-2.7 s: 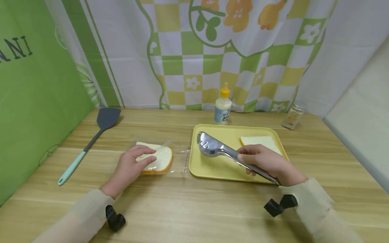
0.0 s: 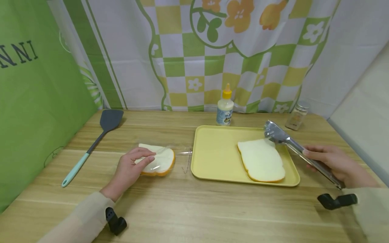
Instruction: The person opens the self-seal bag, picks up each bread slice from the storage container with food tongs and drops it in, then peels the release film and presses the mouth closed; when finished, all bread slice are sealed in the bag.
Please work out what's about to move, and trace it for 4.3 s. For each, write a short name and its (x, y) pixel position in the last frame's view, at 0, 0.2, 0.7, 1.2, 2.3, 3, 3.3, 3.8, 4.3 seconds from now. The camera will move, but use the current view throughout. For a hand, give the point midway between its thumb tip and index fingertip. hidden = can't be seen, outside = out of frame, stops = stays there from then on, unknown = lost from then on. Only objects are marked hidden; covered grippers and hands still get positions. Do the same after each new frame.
metal food tongs: (300, 151) (298, 149) (291, 150) (278, 159) (269, 151) (278, 166) (280, 167) (277, 168) (242, 188)
white bread slice: (261, 160) (260, 158) (254, 156) (244, 155) (244, 143) (243, 148) (243, 149) (236, 142) (196, 169)
right hand: (305, 150) (304, 149) (296, 149) (282, 156) (269, 151) (280, 164) (283, 167) (277, 167) (244, 186)

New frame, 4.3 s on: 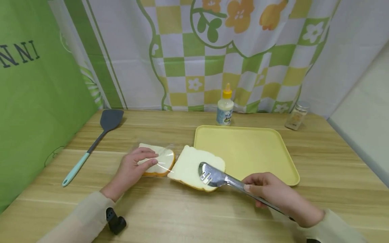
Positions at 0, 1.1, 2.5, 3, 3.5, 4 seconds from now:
metal food tongs: (242, 188) (231, 182) (203, 172) (194, 169) stops
white bread slice: (196, 168) (184, 170) (166, 166) (155, 164) (156, 165) (150, 165)
left hand: (161, 158) (161, 159) (168, 163) (169, 162) (168, 161) (172, 163)
right hand: (244, 185) (235, 180) (207, 172) (198, 170) stops

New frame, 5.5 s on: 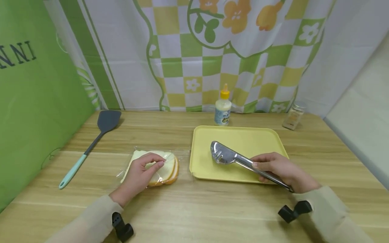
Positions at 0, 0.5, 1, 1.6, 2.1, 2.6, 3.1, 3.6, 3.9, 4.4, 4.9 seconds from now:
metal food tongs: (248, 163) (278, 159) (311, 161) (314, 164) (311, 164) stops
left hand: (168, 162) (167, 162) (168, 162) (168, 162) (167, 161) (168, 161) (172, 141) (189, 146) (189, 152) (187, 157) (184, 154)
right hand: (252, 162) (281, 158) (311, 160) (315, 160) (312, 159) (309, 159) (315, 142) (273, 140) (256, 141) (243, 140) (236, 142)

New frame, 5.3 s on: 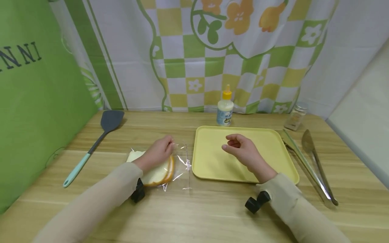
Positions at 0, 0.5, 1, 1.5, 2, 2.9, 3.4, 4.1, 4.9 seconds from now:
thin clear release film strip: (188, 168) (188, 172) (188, 176) (189, 175) (189, 175) (189, 175) (189, 176) (188, 172) (189, 172)
right hand: (226, 141) (193, 143) (189, 148) (193, 149) (195, 150) (193, 151) (194, 152) (202, 144) (188, 146)

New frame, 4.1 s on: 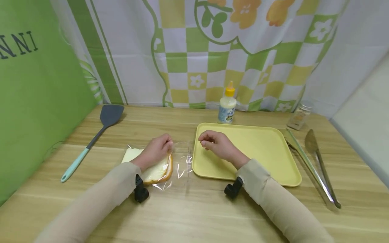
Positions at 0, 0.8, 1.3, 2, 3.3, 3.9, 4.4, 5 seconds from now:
thin clear release film strip: (188, 170) (189, 170) (189, 169) (189, 169) (190, 165) (194, 171) (205, 176) (218, 183)
right hand: (203, 142) (189, 144) (189, 144) (196, 148) (215, 161) (224, 166) (235, 170) (255, 180)

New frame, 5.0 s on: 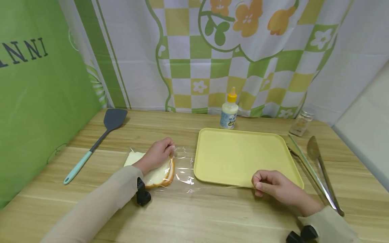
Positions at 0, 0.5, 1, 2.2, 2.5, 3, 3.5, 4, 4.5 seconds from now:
white bread slice: (147, 169) (147, 169) (147, 170) (145, 164) (146, 158) (153, 151) (163, 138) (177, 143) (191, 150)
white bread slice: (152, 173) (152, 172) (152, 173) (151, 165) (151, 157) (158, 147) (167, 133) (180, 136) (194, 142)
clear self-seal plastic bag: (158, 170) (158, 170) (158, 170) (155, 159) (155, 150) (158, 141) (169, 127) (183, 130) (197, 136)
thin clear release film strip: (220, 188) (238, 200) (242, 204) (235, 206) stops
left hand: (177, 149) (177, 148) (177, 149) (168, 135) (163, 124) (159, 113) (161, 103) (170, 101) (183, 107)
right hand: (257, 186) (272, 190) (277, 195) (282, 169) (273, 166) (264, 167) (262, 164) (236, 147) (233, 127)

